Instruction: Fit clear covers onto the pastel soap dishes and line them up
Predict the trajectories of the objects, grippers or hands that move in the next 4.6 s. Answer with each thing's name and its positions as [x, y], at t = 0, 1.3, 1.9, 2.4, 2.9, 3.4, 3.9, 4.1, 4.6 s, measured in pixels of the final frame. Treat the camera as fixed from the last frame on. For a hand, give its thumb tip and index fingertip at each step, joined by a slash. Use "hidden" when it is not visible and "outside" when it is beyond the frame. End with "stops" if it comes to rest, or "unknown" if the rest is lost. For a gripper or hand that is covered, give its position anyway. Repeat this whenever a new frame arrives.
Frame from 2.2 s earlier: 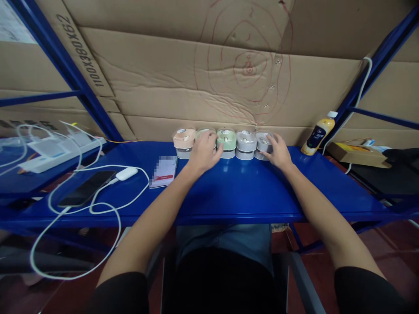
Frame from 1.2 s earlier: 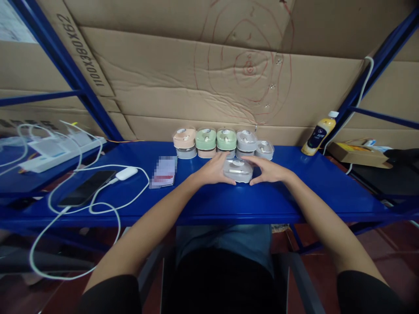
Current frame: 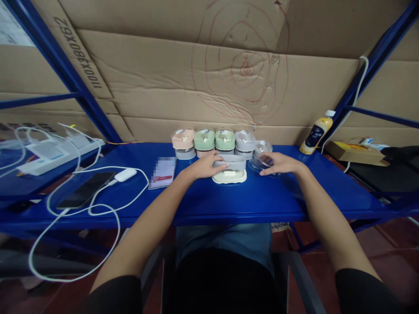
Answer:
grey soap dish: [231, 161] [239, 177] [244, 176] [244, 176] [252, 179] [286, 155] [277, 150] [280, 149] [280, 149]
clear soap dish cover: [261, 164] [262, 154] [244, 169] [243, 172] [252, 176] [286, 151] [277, 146] stops
grey soap dish: [263, 149] [263, 149] [263, 149] [263, 149] [263, 149] [263, 149] [263, 149] [259, 150] [266, 172]
clear soap dish cover: [263, 146] [263, 146] [263, 146] [263, 146] [263, 146] [263, 146] [263, 146] [261, 146] [267, 168]
cream soap dish base: [230, 176] [230, 176] [230, 176] [252, 187] [252, 190] [287, 163] hidden hidden hidden
left hand: [228, 166]/[226, 166] [233, 188]/[237, 167] [243, 191]/[235, 149] [241, 191]/[236, 152] [240, 194]/[239, 157] [241, 188]/[239, 160] [241, 186]/[239, 160] [241, 186]/[239, 159] [242, 187]/[238, 156]
right hand: [260, 174]/[255, 160] [255, 168]/[255, 149] [245, 183]/[238, 160] [240, 186]/[232, 163] [256, 190]/[249, 167] [286, 148]/[291, 147] [277, 143]/[282, 138] [257, 156]/[261, 144] [251, 164]/[258, 153]

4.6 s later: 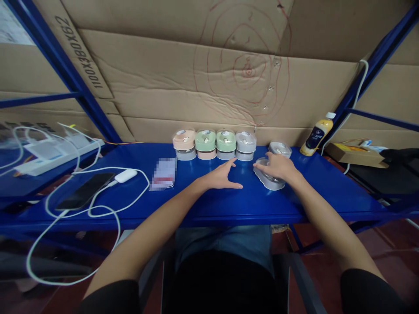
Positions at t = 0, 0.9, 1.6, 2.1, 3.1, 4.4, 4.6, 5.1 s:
grey soap dish: [269, 174] [245, 176] [230, 164] [248, 178] [244, 176] [262, 152] stops
clear soap dish cover: [268, 170] [267, 155] [266, 162] [264, 159] [244, 173] [262, 147] stops
cream soap dish base: [270, 186] [251, 185] [251, 185] [251, 185] [247, 187] hidden hidden hidden
left hand: [243, 189]/[239, 158] [238, 189]/[245, 173] [226, 170]/[224, 167] [242, 191]/[244, 160] [238, 188]/[240, 160] [236, 176]/[237, 167] stops
right hand: [252, 165]/[259, 154] [258, 163]/[259, 150] [259, 168]/[261, 157] [256, 169]/[256, 151] [244, 190]/[237, 164] [259, 158]/[261, 157] [252, 155]/[254, 144] [246, 149]/[249, 132]

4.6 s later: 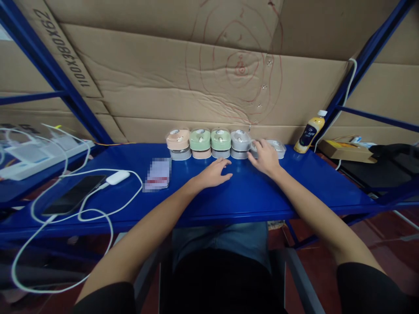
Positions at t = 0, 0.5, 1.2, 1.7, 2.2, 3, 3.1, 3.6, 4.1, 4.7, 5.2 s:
grey soap dish: [240, 141] [242, 139] [230, 164] [237, 174] [236, 174] [223, 162] [230, 167] [241, 176] [241, 176] [237, 173] [246, 147]
clear soap dish cover: [240, 136] [242, 135] [230, 160] [237, 164] [264, 160] [260, 166] [260, 165] [250, 155] [241, 167] [236, 168] [247, 144]
cream soap dish base: hidden hidden [232, 173] [241, 185] [241, 185] [241, 185] [241, 185] [241, 185] [241, 185] [244, 184] hidden
left hand: [231, 175]/[232, 165] [232, 172]/[232, 162] [230, 172]/[225, 152] [236, 187]/[232, 151] [235, 185]/[237, 177] [223, 172]/[217, 168] [229, 177]/[225, 170] [235, 189]/[237, 159] [240, 191]/[233, 152] [235, 187]/[232, 156] [230, 163]/[220, 139]
right hand: [247, 153]/[249, 143] [242, 148]/[244, 131] [244, 182]/[230, 156] [235, 177]/[230, 153] [253, 161]/[255, 156] [257, 175]/[252, 159] [257, 173]/[253, 158] [248, 165]/[245, 148] [241, 179]/[235, 156] [235, 184]/[227, 161] [248, 159]/[249, 134]

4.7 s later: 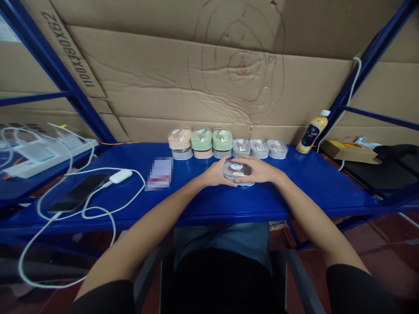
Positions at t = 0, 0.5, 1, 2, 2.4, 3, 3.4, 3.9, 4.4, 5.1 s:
grey soap dish: [238, 173] [247, 147] [278, 140] stops
clear soap dish cover: [238, 168] [248, 144] [278, 135] stops
green soap dish: [222, 140] [222, 140] [222, 140] [243, 173] [232, 174] [234, 173] [217, 161] [236, 175] [236, 176] [231, 176]
clear soap dish cover: [222, 135] [222, 135] [222, 135] [244, 165] [232, 169] [260, 155] [256, 163] [260, 150] [236, 168] [231, 171]
left hand: [237, 187]/[233, 156] [231, 163]/[222, 139] [229, 162]/[226, 148] [230, 181]/[245, 170] [231, 189]/[232, 158] [228, 179]/[232, 174] [215, 169]/[213, 166] [231, 187]/[235, 168] [231, 190]/[229, 151] [232, 188]/[230, 157]
right hand: [237, 184]/[228, 161] [249, 159]/[250, 134] [272, 142]/[286, 134] [242, 171]/[236, 151] [230, 185]/[224, 159] [249, 158]/[250, 151] [251, 173]/[251, 159] [249, 160]/[252, 144] [234, 183]/[230, 159] [230, 189]/[224, 161]

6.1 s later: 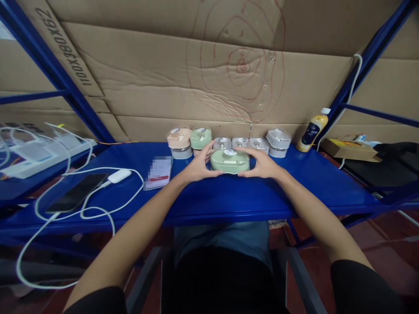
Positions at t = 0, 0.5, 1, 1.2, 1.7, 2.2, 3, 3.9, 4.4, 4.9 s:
green soap dish: [230, 162] [259, 139] [258, 138] [258, 138] stops
clear soap dish cover: [230, 157] [259, 134] stops
green soap dish: [201, 139] [201, 139] [202, 137] [202, 137] [218, 135] [238, 172] [235, 172] [217, 161] [235, 171] [236, 174]
clear soap dish cover: [201, 133] [201, 133] [202, 131] [202, 132] [216, 129] [239, 166] [262, 157] [259, 161] [260, 161] [245, 157]
left hand: [223, 172]/[218, 139] [221, 164]/[218, 145] [216, 150]/[216, 130] [215, 147]/[213, 131] [220, 150]/[221, 131] [232, 186]/[239, 157] [233, 183]/[235, 175] [217, 164]/[211, 166] [233, 179]/[229, 174] [237, 186]/[226, 153]
right hand: [238, 175]/[232, 148] [254, 143]/[268, 132] [247, 140]/[268, 130] [252, 139]/[272, 131] [258, 134]/[260, 133] [236, 180]/[229, 160] [249, 152]/[254, 158] [248, 160]/[256, 158] [248, 159]/[256, 157] [238, 168]/[239, 155]

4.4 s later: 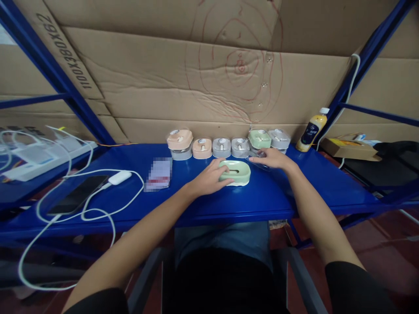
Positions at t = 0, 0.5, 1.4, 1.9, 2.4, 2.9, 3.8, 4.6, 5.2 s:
green soap dish: [234, 172] [236, 174] [227, 166] [238, 136] [239, 140] stops
clear soap dish cover: [259, 161] [244, 157] [227, 162] [238, 132] stops
peach soap dish with clear cover: [180, 140] [180, 140] [180, 140] [178, 140] [180, 139] [182, 138] [182, 138] [182, 136] [225, 150]
cream soap dish base: [237, 183] [237, 183] [229, 176] hidden hidden hidden hidden hidden hidden
left hand: [232, 180]/[228, 174] [236, 186]/[225, 154] [228, 174]/[221, 153] [201, 141]/[192, 125] [191, 144]/[185, 131] [190, 144]/[187, 134] [190, 148]/[187, 135] [186, 142]/[187, 132] [208, 156]/[222, 145]
right hand: [248, 159]/[255, 157] [238, 168]/[239, 155] [236, 179]/[229, 155] [235, 144]/[246, 130] [229, 142]/[244, 132] [237, 142]/[245, 139] [239, 145]/[243, 146] [238, 146]/[243, 148] [235, 157]/[237, 136]

